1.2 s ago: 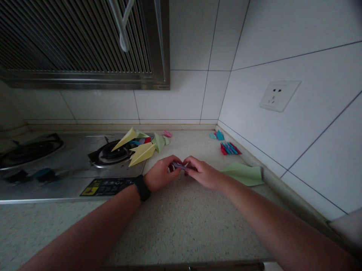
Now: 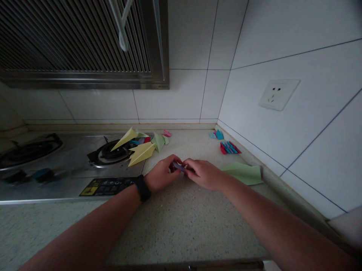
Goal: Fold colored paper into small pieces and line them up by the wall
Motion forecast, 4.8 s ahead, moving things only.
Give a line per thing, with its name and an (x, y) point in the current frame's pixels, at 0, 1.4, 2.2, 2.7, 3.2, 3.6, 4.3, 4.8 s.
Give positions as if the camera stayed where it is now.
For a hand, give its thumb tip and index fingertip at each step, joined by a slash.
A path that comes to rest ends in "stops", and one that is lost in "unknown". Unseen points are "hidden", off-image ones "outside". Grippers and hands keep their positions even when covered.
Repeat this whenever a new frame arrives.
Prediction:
left hand: (180, 171)/(182, 167) (183, 173)/(182, 171) (181, 172)/(182, 174) (180, 170)/(181, 168) (180, 169)/(181, 168) (180, 171)/(181, 170) (177, 167)/(177, 166) (181, 172)/(179, 167)
right hand: (187, 172)/(182, 168) (186, 171)/(184, 168) (187, 171)/(185, 173) (188, 171)/(184, 168) (189, 172)/(185, 170) (187, 172)/(184, 175) (191, 167)/(190, 163) (193, 167)/(190, 167)

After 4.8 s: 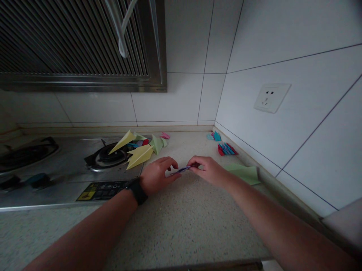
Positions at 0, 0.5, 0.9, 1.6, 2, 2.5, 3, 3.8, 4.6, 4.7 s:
small purple folded paper: (184, 169) (181, 171) (180, 171) (180, 168) (182, 167) (183, 168) (182, 165) (182, 163) stops
left hand: (179, 174)/(177, 169) (178, 171)/(178, 172) (177, 170)/(175, 173) (178, 170)/(178, 169) (179, 170)/(180, 169) (180, 170)/(182, 172) (176, 169)/(176, 165) (173, 165)/(174, 165) (175, 162)/(174, 159) (175, 164)/(175, 160)
right hand: (191, 169)/(188, 169) (186, 172)/(186, 173) (185, 174)/(185, 175) (188, 168)/(189, 170) (186, 169)/(187, 171) (185, 170)/(187, 173) (190, 165)/(189, 164) (193, 164)/(192, 163) stops

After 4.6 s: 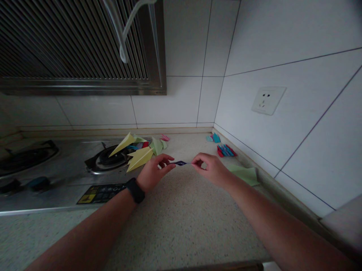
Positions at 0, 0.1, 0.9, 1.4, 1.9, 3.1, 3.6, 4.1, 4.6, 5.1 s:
small purple folded paper: (180, 163) (180, 163) (180, 167) (195, 149) (215, 150) stops
yellow paper airplane: (140, 157) (140, 157) (140, 157) (140, 157) (140, 157) (140, 157) (140, 157) (140, 157) (140, 157) (144, 150)
left hand: (175, 164)/(174, 161) (175, 166)/(175, 162) (171, 163)/(172, 164) (171, 166)/(169, 155) (173, 176)/(177, 167) (174, 181)/(179, 169) (175, 181)/(178, 173) (175, 181)/(178, 176) (152, 159)/(153, 159) (146, 157)/(145, 157)
right hand: (194, 166)/(193, 166) (194, 166)/(193, 166) (194, 169)/(190, 171) (202, 168)/(197, 158) (217, 159)/(219, 161) (214, 156)/(217, 157) (222, 152)/(224, 156) (202, 168)/(202, 172) stops

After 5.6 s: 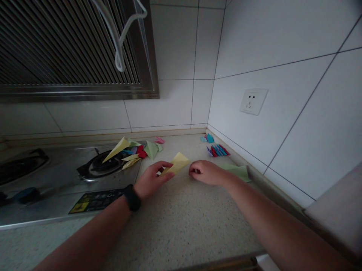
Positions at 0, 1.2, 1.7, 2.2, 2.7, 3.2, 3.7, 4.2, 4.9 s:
yellow paper airplane: (177, 163) (175, 164) (174, 162) (173, 161) (174, 159) (173, 158) (174, 159) (176, 159) (180, 156)
left hand: (172, 172)/(172, 167) (176, 174)/(177, 174) (174, 172)/(174, 175) (171, 169)/(170, 174) (169, 167)/(168, 173) (168, 166)/(167, 172) (169, 166)/(169, 174) (170, 168)/(170, 174) (171, 173)/(170, 167)
right hand: (192, 175)/(190, 176) (180, 176)/(176, 174) (183, 171)/(182, 173) (185, 168)/(186, 172) (186, 166)/(187, 169) (187, 165)/(188, 168) (186, 165)/(188, 169) (186, 165)/(188, 169) (187, 163)/(188, 166)

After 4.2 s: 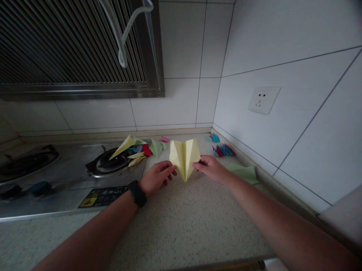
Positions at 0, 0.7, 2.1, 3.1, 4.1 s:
yellow paper airplane: (185, 157) (189, 155) (185, 158) (178, 150) (152, 148)
left hand: (176, 166)/(176, 172) (177, 172)/(176, 165) (183, 179)/(183, 171) (177, 170)/(176, 164) (170, 171)/(169, 163)

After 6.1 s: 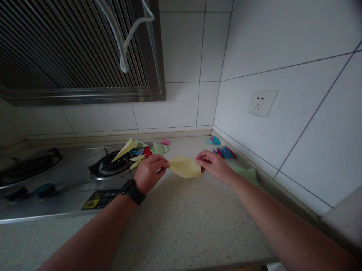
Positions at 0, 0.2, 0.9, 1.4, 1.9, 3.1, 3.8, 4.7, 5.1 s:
yellow paper airplane: (186, 167) (186, 167) (193, 154) (188, 156) (198, 156) (201, 155) (192, 158) stops
left hand: (165, 167)/(169, 168) (166, 168)/(170, 170) (165, 164)/(168, 163) (164, 164)/(166, 165) (165, 167)/(167, 167) (167, 173)/(169, 174) stops
right hand: (197, 161)/(197, 160) (198, 161)/(197, 159) (209, 155)/(204, 153) (204, 154)/(202, 152) (204, 154)/(203, 154) (207, 153)/(207, 153) (207, 153)/(204, 152) stops

